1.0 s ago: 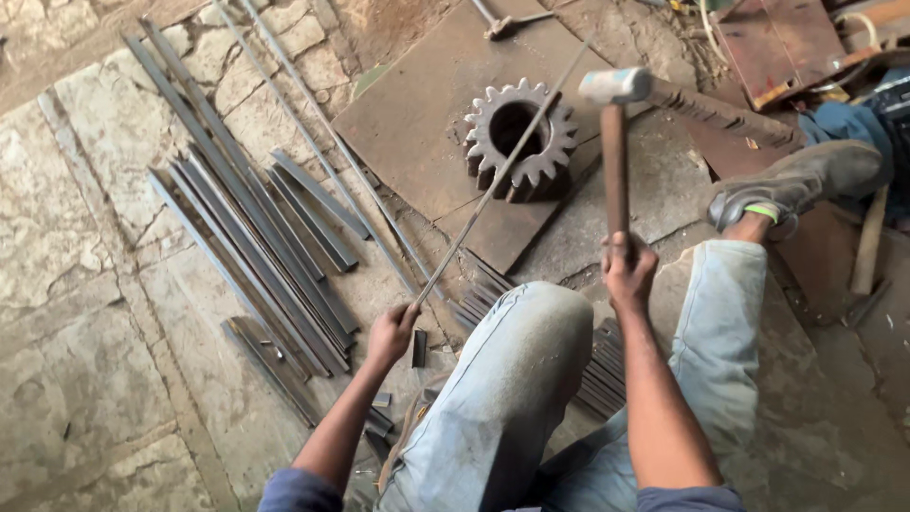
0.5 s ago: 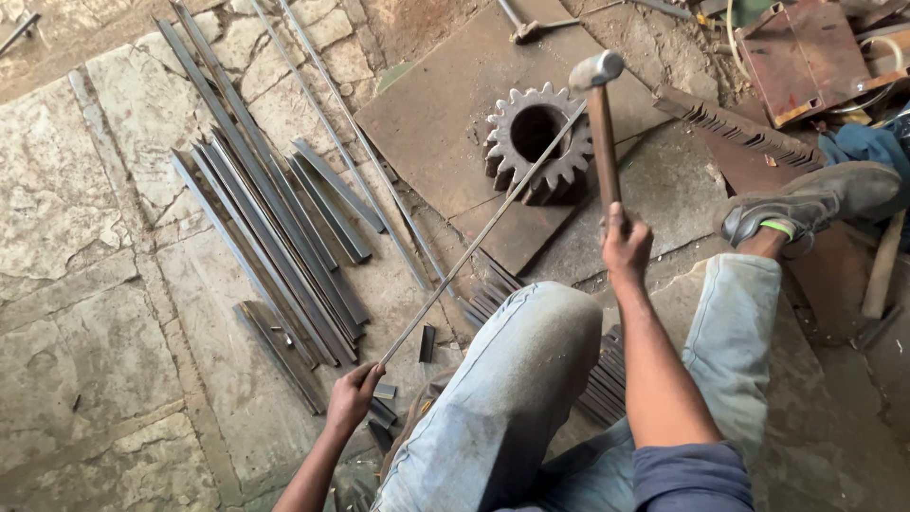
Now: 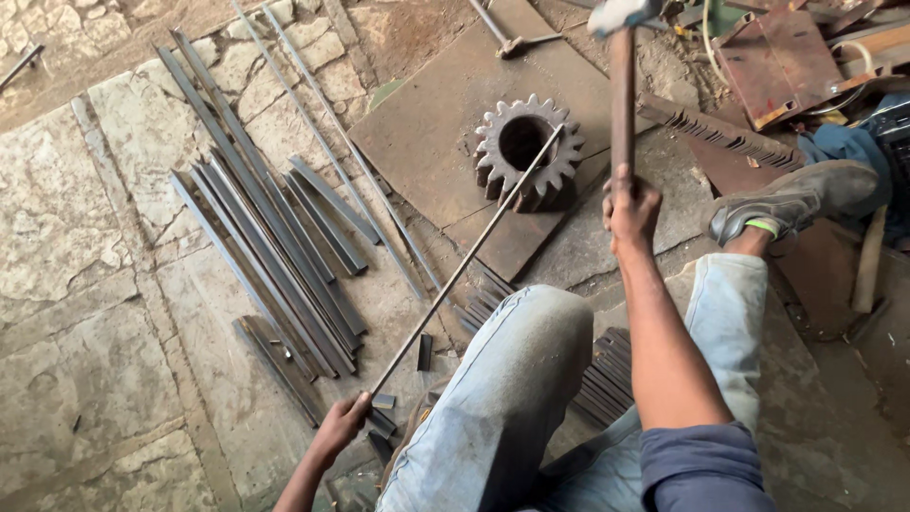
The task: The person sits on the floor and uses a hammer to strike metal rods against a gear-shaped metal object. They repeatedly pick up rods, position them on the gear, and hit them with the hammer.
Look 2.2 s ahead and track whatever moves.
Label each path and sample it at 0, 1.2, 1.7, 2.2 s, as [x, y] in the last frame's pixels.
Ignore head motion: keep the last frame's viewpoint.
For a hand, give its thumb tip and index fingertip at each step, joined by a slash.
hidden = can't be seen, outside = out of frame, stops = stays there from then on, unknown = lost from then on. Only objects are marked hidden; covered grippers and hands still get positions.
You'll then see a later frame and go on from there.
wooden-handled hammer: [623, 92] [618, 283] [616, 284] [635, 282]
long thin metal rod: [466, 262] [346, 221] [358, 190] [358, 190]
left hand: [368, 391]/[366, 413] [355, 272]/[365, 286] [381, 223]/[375, 206] [535, 355]/[564, 302]
right hand: [623, 167]/[607, 192] [629, 313]/[638, 297] [629, 299]/[638, 293] [646, 286]/[655, 289]

